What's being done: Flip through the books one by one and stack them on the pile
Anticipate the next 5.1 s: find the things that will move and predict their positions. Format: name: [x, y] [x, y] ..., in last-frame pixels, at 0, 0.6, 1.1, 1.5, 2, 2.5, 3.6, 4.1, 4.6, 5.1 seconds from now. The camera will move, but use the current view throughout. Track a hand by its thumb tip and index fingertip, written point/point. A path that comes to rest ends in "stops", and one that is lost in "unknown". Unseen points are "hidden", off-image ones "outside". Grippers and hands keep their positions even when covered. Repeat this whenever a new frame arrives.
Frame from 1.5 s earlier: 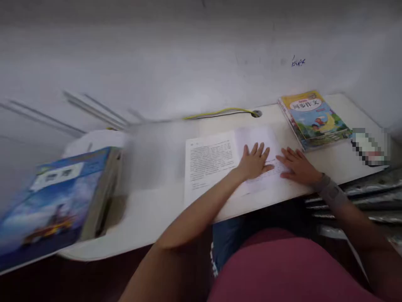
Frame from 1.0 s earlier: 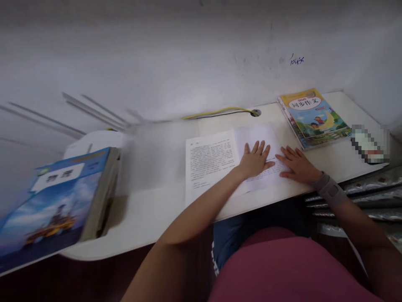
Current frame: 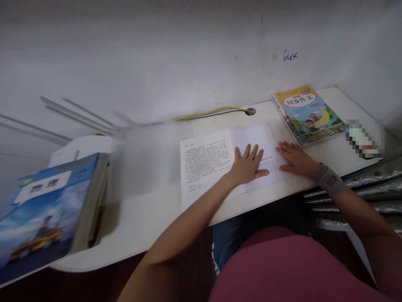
green illustrated textbook: [233, 164] [235, 164] [237, 164] [237, 163] [239, 162] [236, 163] [241, 160] stops
left hand: [270, 173]/[263, 150] [271, 173]/[265, 150] [273, 171]/[267, 150] [273, 170]/[266, 149] [274, 169]/[267, 149] [247, 163]/[236, 144] [205, 183]/[190, 168] [206, 182]/[193, 168] [209, 181]/[193, 170] [205, 186]/[188, 171]
right hand: [278, 169]/[276, 149] [279, 169]/[275, 148] [279, 168]/[275, 148] [278, 169]/[275, 149] [278, 169]/[275, 150] [281, 167]/[278, 150] [262, 175]/[259, 158] [265, 174]/[262, 158] [258, 178]/[255, 164] [253, 182]/[253, 162]

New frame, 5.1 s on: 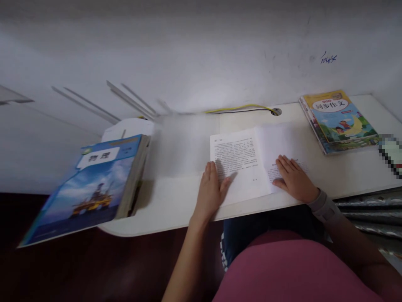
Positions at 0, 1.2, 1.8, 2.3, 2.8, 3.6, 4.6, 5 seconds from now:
right hand: [273, 182]/[274, 162] [276, 181]/[276, 163] [276, 182]/[278, 163] [278, 180]/[279, 162] [280, 181]/[280, 162] [281, 181]/[282, 162] [285, 180]/[283, 161] [260, 181]/[261, 159]

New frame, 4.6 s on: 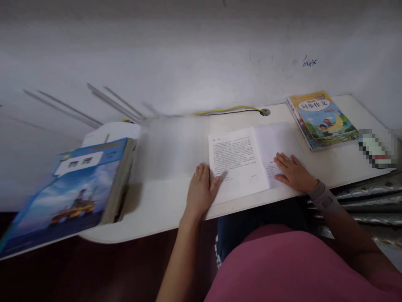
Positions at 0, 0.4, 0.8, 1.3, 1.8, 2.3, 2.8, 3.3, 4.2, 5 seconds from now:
green illustrated textbook: [261, 159] [261, 159] [261, 159] [257, 158] [258, 159] [258, 160] [260, 161] [267, 149] [281, 152] [281, 153]
left hand: [219, 177]/[208, 165] [218, 177]/[211, 166] [214, 175]/[212, 172] [213, 169]/[210, 173] [211, 172]/[207, 167] [207, 173]/[207, 172] [217, 182]/[216, 176] unknown
right hand: [275, 177]/[273, 159] [251, 179]/[251, 158] [254, 180]/[255, 161] [249, 195]/[252, 168] stops

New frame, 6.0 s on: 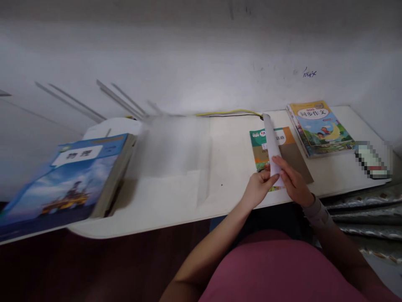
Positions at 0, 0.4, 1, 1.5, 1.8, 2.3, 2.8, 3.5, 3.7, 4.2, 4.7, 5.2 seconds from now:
green illustrated textbook: [278, 158] [278, 158] [271, 158] [264, 159] [264, 160] [267, 159] stops
clear plastic book cover: [226, 163] [226, 163] [222, 164] [216, 166] stops
left hand: [280, 175]/[278, 186] [283, 174]/[273, 189] [235, 182]/[222, 165] [229, 179]/[219, 165] [228, 180]/[221, 165] [229, 179]/[221, 165] [230, 179]/[221, 164] [231, 179]/[222, 164] [231, 180]/[225, 165] [226, 178]/[226, 173] [220, 177]/[224, 178] [235, 180]/[227, 167]
right hand: [281, 174]/[273, 157] [281, 173]/[276, 155] [245, 184]/[242, 171] [233, 183]/[229, 175] [234, 160]/[230, 148] [239, 144]/[240, 126] [240, 146]/[239, 133] [242, 145]/[241, 135] [238, 146]/[234, 140] [233, 153]/[233, 144] [232, 146]/[228, 139] [231, 157]/[229, 144]

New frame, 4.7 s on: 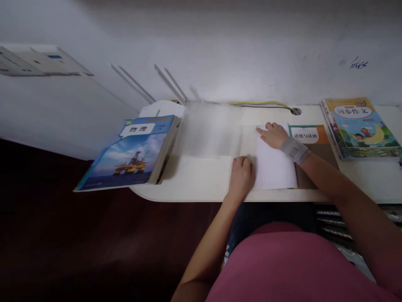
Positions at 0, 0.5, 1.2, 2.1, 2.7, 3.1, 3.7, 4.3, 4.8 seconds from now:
left hand: [250, 165]/[253, 166] [262, 170]/[256, 156] [265, 171]/[252, 154] [261, 172]/[261, 162] [261, 171]/[260, 162] [259, 170]/[258, 159] [259, 169]/[255, 156] [261, 172]/[260, 159] [259, 172]/[260, 161]
right hand: [261, 136]/[257, 129] [259, 147]/[257, 135] [259, 155]/[256, 140] [257, 140]/[254, 129] [261, 129]/[256, 126] [256, 146]/[253, 134] [259, 153]/[253, 138] [258, 147]/[254, 137] [276, 161]/[277, 139]

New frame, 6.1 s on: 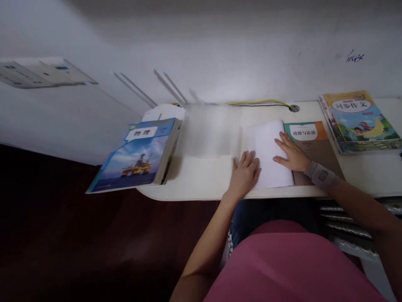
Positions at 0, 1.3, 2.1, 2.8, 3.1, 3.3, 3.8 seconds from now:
left hand: [259, 169]/[259, 160] [284, 168]/[273, 154] [282, 166]/[271, 154] [283, 167]/[271, 154] [289, 169]/[278, 153] [290, 169]/[278, 154] [251, 165]/[236, 152]
right hand: [273, 159]/[274, 140] [286, 147]/[279, 137] [281, 147]/[280, 139] [279, 151]/[279, 139] [280, 151]/[280, 139] [280, 152]/[277, 141] [276, 158]/[272, 146]

